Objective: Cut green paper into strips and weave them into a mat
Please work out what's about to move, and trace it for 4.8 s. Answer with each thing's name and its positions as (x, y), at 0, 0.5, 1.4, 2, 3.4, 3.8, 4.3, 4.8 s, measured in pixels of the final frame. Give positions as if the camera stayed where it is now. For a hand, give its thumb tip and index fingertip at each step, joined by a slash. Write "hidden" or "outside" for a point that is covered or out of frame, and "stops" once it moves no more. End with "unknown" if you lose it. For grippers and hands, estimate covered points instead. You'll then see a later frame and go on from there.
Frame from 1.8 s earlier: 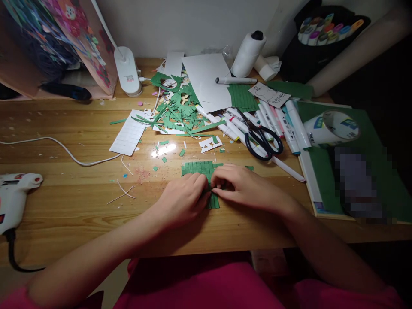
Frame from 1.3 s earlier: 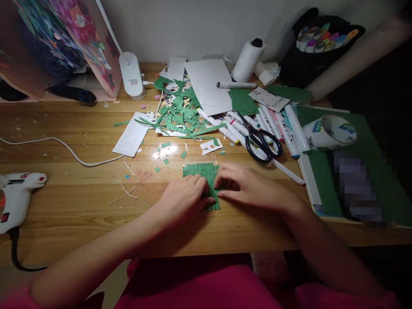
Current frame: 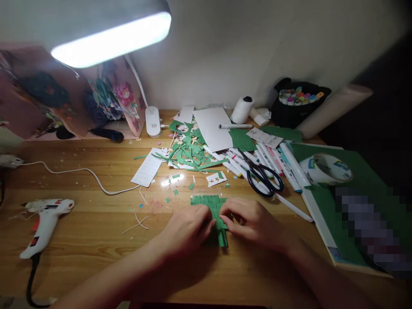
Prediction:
green paper strip: (212, 165) (214, 163) (236, 176) (195, 174) (213, 209) (204, 228) (204, 235) (202, 236)
left hand: (213, 220)/(208, 225) (206, 169)/(204, 167) (231, 192)/(223, 187) (192, 188)/(190, 178) (213, 222)/(205, 208) (203, 257)/(198, 228) (199, 247)/(200, 230) (198, 231)/(194, 235)
right hand: (223, 217)/(225, 222) (221, 213)/(222, 220) (224, 195)/(224, 193) (263, 164)/(255, 164) (213, 214)/(210, 214) (219, 225)/(207, 223) (215, 234)/(214, 236) (212, 235)/(211, 238)

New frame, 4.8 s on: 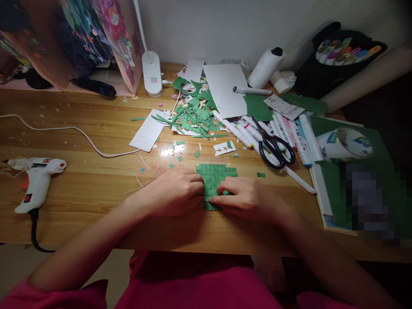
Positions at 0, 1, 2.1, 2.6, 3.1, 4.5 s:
left hand: (204, 196)/(198, 199) (197, 186)/(203, 196) (202, 193)/(203, 197) unknown
right hand: (218, 200)/(215, 202) (214, 198)/(210, 199) (212, 197)/(210, 195) (300, 167)/(294, 155) (375, 181)/(373, 163) (222, 199)/(214, 202)

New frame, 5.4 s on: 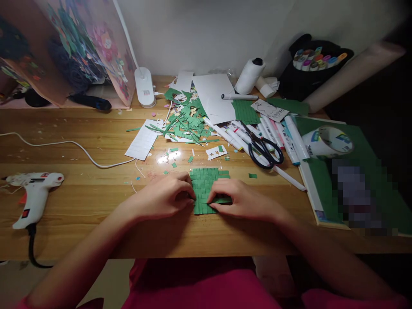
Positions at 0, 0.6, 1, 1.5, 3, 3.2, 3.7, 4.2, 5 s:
left hand: (192, 200)/(195, 202) (203, 201)/(199, 202) (200, 200)/(199, 202) (199, 200)/(198, 203) (200, 197)/(198, 203) (200, 198)/(197, 203) (199, 200)/(196, 204) (199, 201)/(196, 205) (202, 197)/(196, 200)
right hand: (214, 204)/(211, 207) (210, 220)/(208, 198) (209, 211)/(206, 199) (209, 213)/(206, 200) unknown

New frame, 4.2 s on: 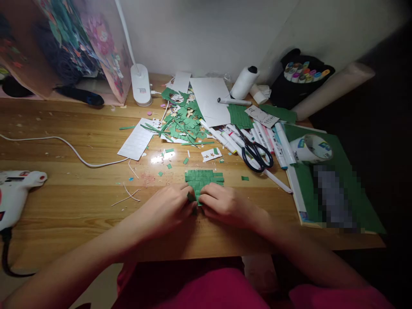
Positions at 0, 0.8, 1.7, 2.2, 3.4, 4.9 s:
left hand: (194, 202)/(190, 206) (197, 199)/(191, 202) (197, 201)/(197, 204) (181, 217)/(196, 209) (190, 235)/(219, 226) (199, 240)/(217, 222)
right hand: (203, 204)/(204, 207) (201, 199)/(203, 198) (207, 206)/(208, 205) (206, 205)/(208, 205) (201, 204)/(200, 199) (209, 203)/(203, 204)

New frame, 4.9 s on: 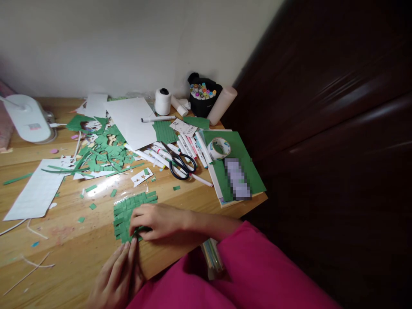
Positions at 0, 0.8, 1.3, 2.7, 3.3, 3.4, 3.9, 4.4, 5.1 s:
left hand: (132, 275)/(142, 252) (132, 270)/(143, 253) (132, 272)/(138, 252) (138, 267)/(140, 247) (134, 267)/(137, 246) (133, 268)/(136, 247) (132, 269)/(137, 245) (132, 271)/(135, 246) (130, 261)/(138, 244)
right hand: (140, 233)/(134, 236) (139, 232)/(137, 234) (132, 237)/(133, 233) (256, 205)/(255, 204) (140, 223)/(135, 216) (136, 229)/(132, 222) (130, 237)/(131, 236) (142, 232)/(140, 230) (140, 229)/(143, 228)

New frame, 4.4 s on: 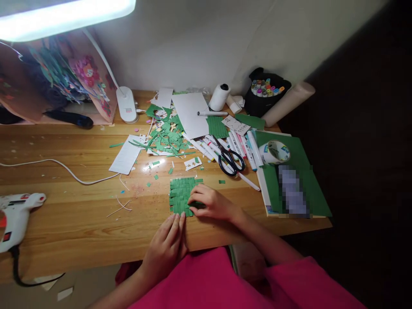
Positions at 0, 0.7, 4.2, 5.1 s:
left hand: (182, 235)/(189, 216) (183, 227)/(188, 216) (173, 209)/(165, 201) (175, 210)/(166, 200)

